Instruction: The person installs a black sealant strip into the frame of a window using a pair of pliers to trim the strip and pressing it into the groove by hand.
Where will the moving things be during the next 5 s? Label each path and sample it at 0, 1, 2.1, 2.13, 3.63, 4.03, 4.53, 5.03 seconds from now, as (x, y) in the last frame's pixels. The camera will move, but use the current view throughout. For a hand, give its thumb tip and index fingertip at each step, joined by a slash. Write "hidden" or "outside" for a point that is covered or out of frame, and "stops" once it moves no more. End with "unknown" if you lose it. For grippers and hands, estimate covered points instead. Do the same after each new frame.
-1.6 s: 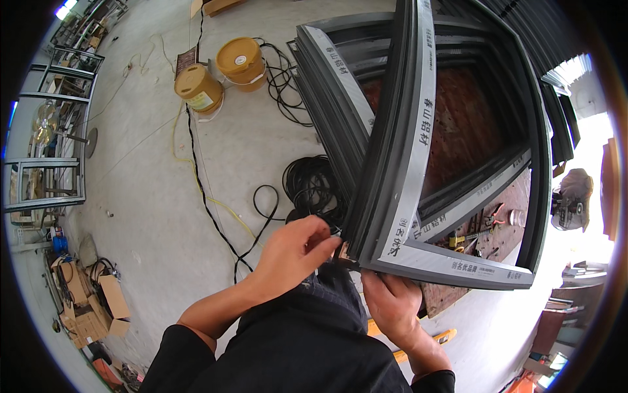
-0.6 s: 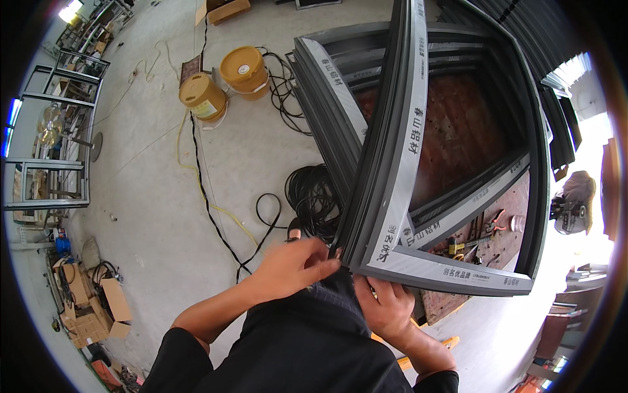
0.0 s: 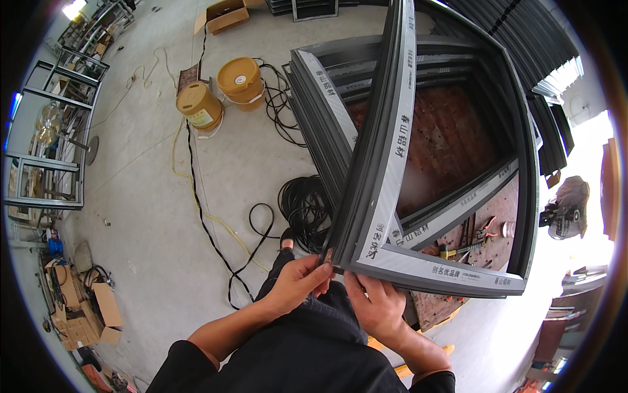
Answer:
dark grey aluminium window frame: (444, 157) (453, 181) (397, 117) (396, 119) (416, 140) (418, 144) stops
black rubber sealant strip: (336, 269) (425, 302) (343, 221) (343, 222) (374, 247) (382, 258) (361, 242) (396, 269)
left hand: (327, 265)/(329, 278) (328, 262)/(340, 270) (255, 135)/(262, 150) (255, 136)/(262, 151) (327, 201)/(333, 217) (359, 228)/(359, 250) (246, 132)/(247, 154) (379, 273)/(391, 264)
right hand: (356, 289)/(350, 271) (520, 305)/(527, 297) (429, 313)/(439, 298) (442, 315)/(454, 300) (436, 303)/(438, 296) stops

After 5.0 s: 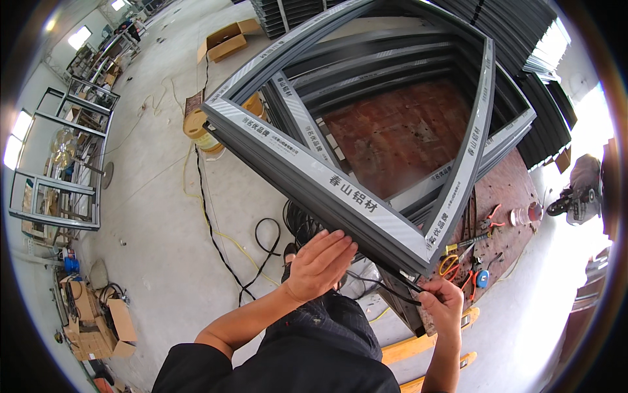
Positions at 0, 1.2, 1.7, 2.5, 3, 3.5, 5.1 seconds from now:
dark grey aluminium window frame: (371, 126) (371, 126) (373, 107) (377, 90) (388, 98) stops
black rubber sealant strip: (368, 255) (408, 282) (354, 263) (354, 263) (270, 245) (263, 225) (386, 379)
left hand: (347, 259)/(355, 246) (383, 290)/(399, 279) (339, 168)/(337, 166) (258, 70)/(271, 61) (270, 270)/(281, 271) (271, 294)/(276, 292) (284, 315)/(291, 310)
right hand: (421, 293)/(423, 290) (419, 292)/(421, 288) (432, 174)/(448, 176) (312, 129)/(334, 148) (154, 241)/(151, 232) (145, 363)/(133, 349) unknown

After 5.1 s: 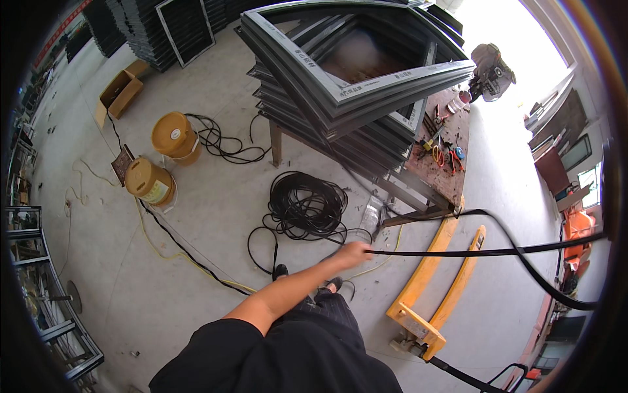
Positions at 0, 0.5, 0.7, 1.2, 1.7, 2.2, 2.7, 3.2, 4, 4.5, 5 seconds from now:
black rubber sealant strip: (461, 253) (259, 223) (221, 261) (199, 238) (237, 231) (313, 234) (318, 189) (315, 210) (311, 206) (290, 185) (307, 189)
orange-handled cutting pliers: (453, 159) (453, 159) (453, 159) (453, 159) (453, 159) (453, 159) (453, 159) (453, 159) (452, 157) (449, 167) (455, 176)
left hand: (372, 260)/(371, 254) (39, 178)/(44, 172) unknown

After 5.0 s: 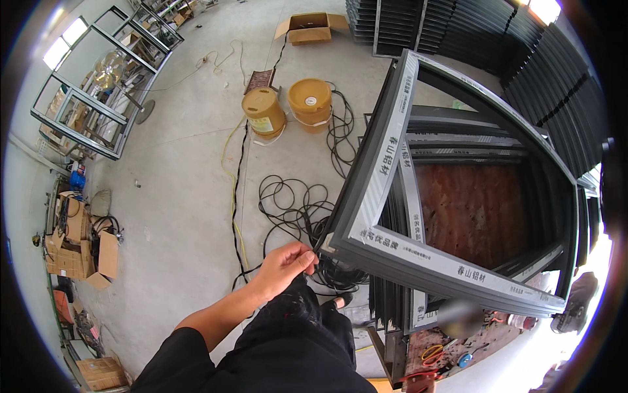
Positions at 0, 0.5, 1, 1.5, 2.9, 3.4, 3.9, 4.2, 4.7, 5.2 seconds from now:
black rubber sealant strip: (317, 252) (323, 260) (325, 259) (324, 263) (324, 259) (323, 258) (323, 256) (310, 263) (317, 272) (318, 271)
orange-handled cutting pliers: (428, 374) (370, 353) (351, 307) (345, 293) (345, 288) (341, 288) (372, 356) (422, 374) (429, 355) (429, 355)
left hand: (313, 256)/(316, 261) (319, 258)/(323, 269) (319, 262)/(322, 271) (319, 262)/(316, 263) (318, 262)/(315, 265) (317, 262)/(312, 261) (315, 260)/(313, 265) (311, 252)/(318, 258) (315, 251)/(323, 254) (328, 239)/(330, 250)
right hand: (430, 379)/(429, 372) (378, 365)/(368, 349) (342, 330)/(357, 308) (343, 313)/(351, 291) (340, 299)/(350, 286) (342, 294)/(350, 277) (361, 367)/(360, 365) (427, 363)/(423, 369) (304, 316)/(325, 289) (316, 302)/(320, 296)

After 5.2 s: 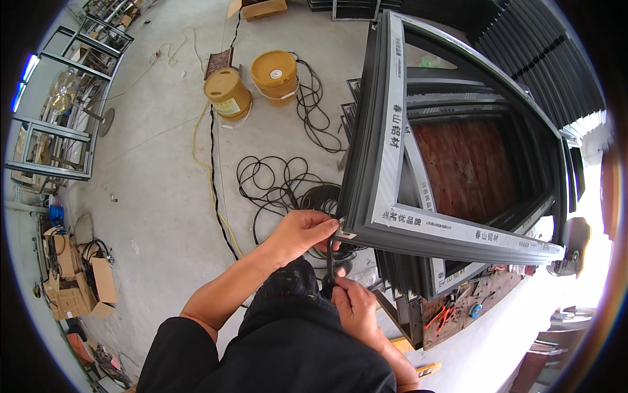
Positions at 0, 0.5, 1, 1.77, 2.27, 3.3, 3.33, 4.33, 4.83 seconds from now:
dark grey aluminium window frame: (456, 149) (456, 149) (457, 147) (457, 149) (457, 150) (439, 143) (438, 142) (444, 144) (439, 146)
black rubber sealant strip: (331, 257) (354, 249) (362, 244) (364, 244) (369, 246) (419, 243) (413, 240) (392, 199) (386, 195)
left hand: (337, 223)/(339, 233) (338, 226)/(340, 234) (345, 239)/(347, 247) (344, 237)/(352, 240) (356, 240)/(363, 251) (280, 170)/(299, 196) (275, 154)/(291, 180) (297, 115)/(295, 102) (313, 132)/(314, 117)
right hand: (335, 290)/(337, 283) (379, 271)/(374, 258) (386, 258)/(380, 246) (385, 256)/(381, 242) (380, 265)/(383, 249) (500, 251)/(504, 248) (493, 253)/(497, 249) (495, 313)/(511, 300) (495, 309)/(507, 297)

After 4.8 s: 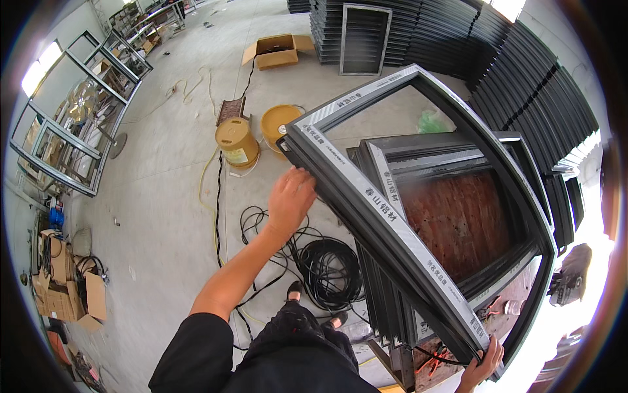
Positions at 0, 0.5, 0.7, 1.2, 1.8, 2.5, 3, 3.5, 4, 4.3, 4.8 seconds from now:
dark grey aluminium window frame: (430, 204) (428, 207) (430, 208) (436, 213) (449, 231) (457, 244) (455, 242) (459, 242) (464, 246) (463, 247) (467, 240)
black rubber sealant strip: (375, 253) (379, 264) (380, 264) (399, 285) (413, 304) (416, 310) (420, 311) (435, 329) (444, 339) (447, 345) (439, 344)
left hand: (313, 197)/(315, 184) (345, 231)/(350, 225) (347, 234)/(352, 227) (374, 268)/(381, 263) (389, 282)/(397, 279) (378, 275)/(385, 269) (396, 302)/(406, 298) (416, 327)/(428, 320) (425, 341)/(440, 333) (428, 354)/(441, 345) (439, 287)/(447, 263)
right hand: (482, 350)/(494, 338) (483, 350)/(495, 338) (483, 350)/(495, 338) (480, 350)/(494, 337) (476, 353)/(487, 340) (470, 364)/(478, 357) (465, 363)/(472, 357) (455, 360)/(463, 355) (453, 360)/(459, 356) (449, 360)/(455, 356) (488, 355)/(500, 344)

